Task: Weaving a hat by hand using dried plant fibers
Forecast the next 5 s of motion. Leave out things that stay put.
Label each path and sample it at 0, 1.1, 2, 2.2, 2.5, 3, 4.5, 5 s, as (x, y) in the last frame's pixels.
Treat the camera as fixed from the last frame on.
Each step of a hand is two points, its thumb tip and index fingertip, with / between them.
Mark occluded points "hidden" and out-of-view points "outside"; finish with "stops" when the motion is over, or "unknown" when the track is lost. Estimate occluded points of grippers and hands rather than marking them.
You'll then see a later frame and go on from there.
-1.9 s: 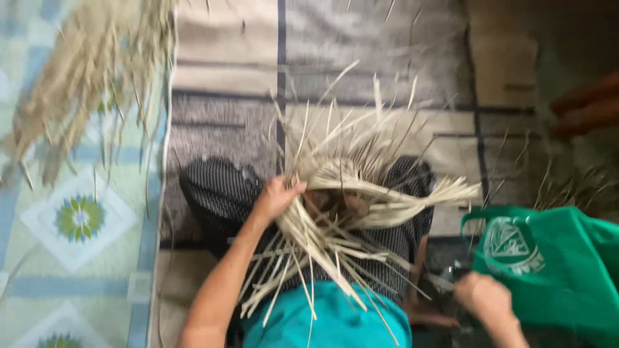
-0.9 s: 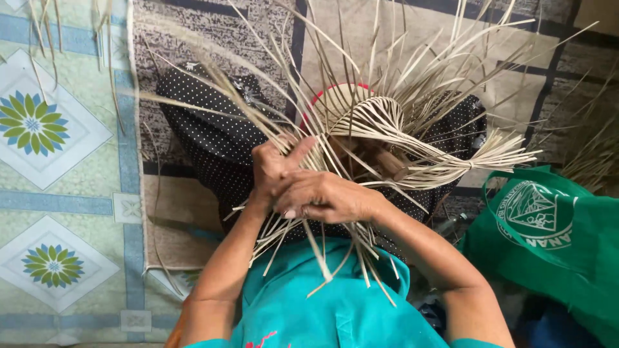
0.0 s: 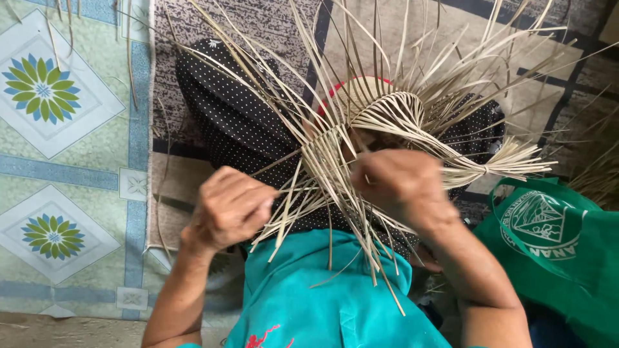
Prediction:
partly woven straw hat: (366, 128) (402, 133) (364, 133) (361, 133) (368, 139) (359, 133) (356, 135) (361, 134)
single dried fiber strand: (285, 159) (312, 142) (361, 127) (358, 121) (307, 157) (279, 161) hidden hidden
left hand: (269, 199)/(272, 195) (286, 150)/(297, 149) (212, 177)/(216, 181) (201, 180)/(205, 183) (283, 175)/(286, 170) (220, 196)/(225, 192) (300, 153)/(303, 154) (314, 151)/(313, 149)
right hand: (366, 168)/(363, 173) (324, 136)/(305, 125) (522, 40)/(522, 56) (494, 63)/(507, 85) (345, 136)/(333, 129) (328, 129)/(342, 129) (306, 152)/(303, 152) (311, 137)/(309, 129)

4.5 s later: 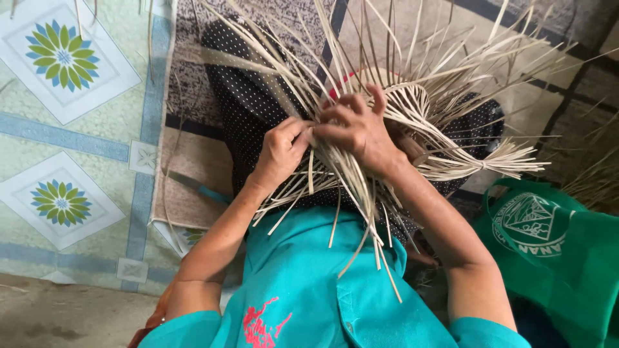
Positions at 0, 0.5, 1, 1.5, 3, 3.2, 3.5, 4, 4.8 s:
left hand: (310, 131)/(313, 132) (321, 132)/(322, 130) (322, 131)/(322, 131) (321, 126)/(323, 126) (336, 122)/(323, 126) (335, 120)/(328, 122) (337, 118)/(331, 124) (340, 114)/(336, 119) (341, 124)/(329, 119)
right hand: (317, 130)/(313, 129) (321, 116)/(321, 107) (327, 117)/(320, 110) (330, 127)/(325, 122) (340, 81)/(339, 81) (359, 108)/(358, 108) (346, 145)/(350, 142) (394, 214)/(390, 223) (491, 169)/(494, 168)

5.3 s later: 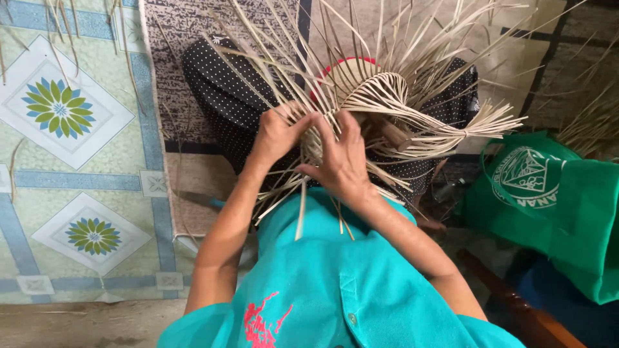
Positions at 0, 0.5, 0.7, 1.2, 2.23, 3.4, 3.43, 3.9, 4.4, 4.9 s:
partly woven straw hat: (353, 102) (355, 105) (358, 107) (363, 105) (350, 106) (353, 106) (353, 106) (350, 100) (338, 109) (337, 105)
left hand: (317, 119)/(312, 117) (306, 153)/(289, 147) (327, 138)/(302, 145) (324, 126)/(305, 117) (292, 139)/(302, 141) (341, 147)/(345, 134) (333, 139)/(335, 129) (310, 146)/(307, 150) (287, 155)/(281, 157) (292, 155)/(290, 158)
right hand: (303, 167)/(319, 114) (333, 173)/(331, 142) (333, 173)/(332, 143) (401, 143)/(375, 148) (345, 140)/(354, 134) (258, 216)/(253, 215) (269, 202)/(254, 195) (346, 126)/(352, 128) unknown

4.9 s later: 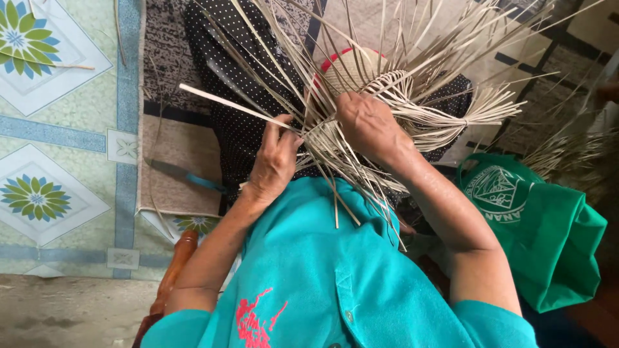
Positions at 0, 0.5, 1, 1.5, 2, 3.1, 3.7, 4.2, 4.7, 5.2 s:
left hand: (299, 138)/(295, 140) (301, 136)/(306, 136) (300, 139)/(310, 140) (300, 133)/(300, 133) (309, 138)/(311, 136) (311, 137)/(312, 137) (318, 131)/(316, 130) (324, 131)/(319, 129) (324, 125)/(320, 127) (322, 123)/(321, 127)
right hand: (347, 119)/(347, 117) (334, 122)/(332, 126) (315, 132)/(312, 132) (305, 141)/(313, 140) (316, 144)/(317, 141) (306, 124)/(311, 122) (317, 116)/(317, 118) (327, 120)/(324, 121) (318, 119)/(329, 114) (329, 145)/(334, 142)

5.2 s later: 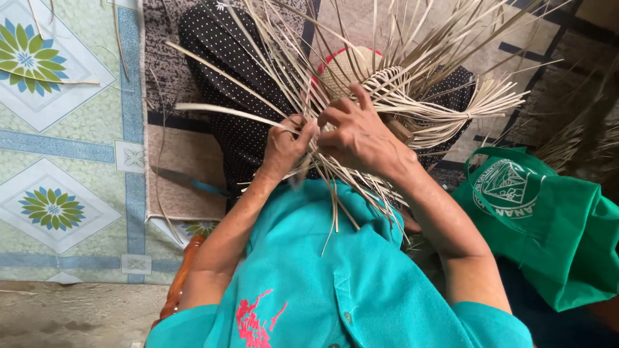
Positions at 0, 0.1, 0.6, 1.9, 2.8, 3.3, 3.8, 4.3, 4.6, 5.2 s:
left hand: (314, 125)/(314, 128) (315, 124)/(317, 127) (317, 134)/(316, 124) (322, 127)/(321, 127) (322, 128)/(322, 127) (327, 128)/(324, 126) (327, 122)/(328, 121) (332, 122)/(331, 117) (333, 119)/(333, 113) (340, 112)/(332, 119)
right hand: (321, 146)/(326, 143) (327, 151)/(326, 146) (318, 118)/(311, 118) (327, 123)/(331, 125) (314, 113)/(321, 107) (328, 114)/(329, 113) (339, 129)/(333, 128) (338, 114)/(343, 111) (327, 108)/(338, 103) (350, 131)/(355, 123)

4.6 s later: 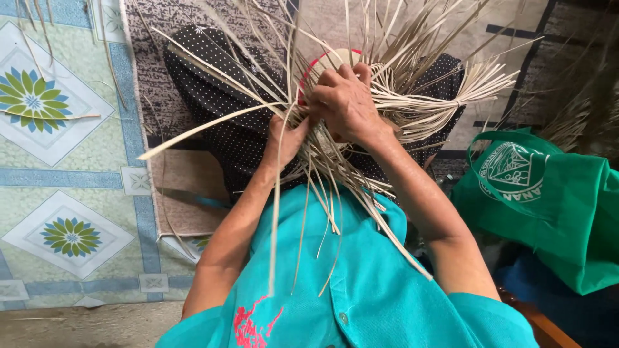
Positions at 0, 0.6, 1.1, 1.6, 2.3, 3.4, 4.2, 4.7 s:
partly woven straw hat: (337, 95) (341, 95) (346, 100) (341, 99) (346, 97) (340, 95) (350, 84) (333, 92)
left hand: (315, 119)/(315, 113) (321, 111)/(316, 119) (319, 115)/(321, 113) (319, 119)/(315, 113) (329, 112)/(317, 118) (317, 108)/(307, 109) (282, 108)/(288, 127) (24, 116)/(77, 96)
right hand: (308, 109)/(318, 103) (333, 128)/(336, 120) (320, 95)/(305, 97) (315, 103)/(324, 100) (335, 129)/(338, 122) outside (322, 151)/(323, 142) (431, 186)/(430, 172)

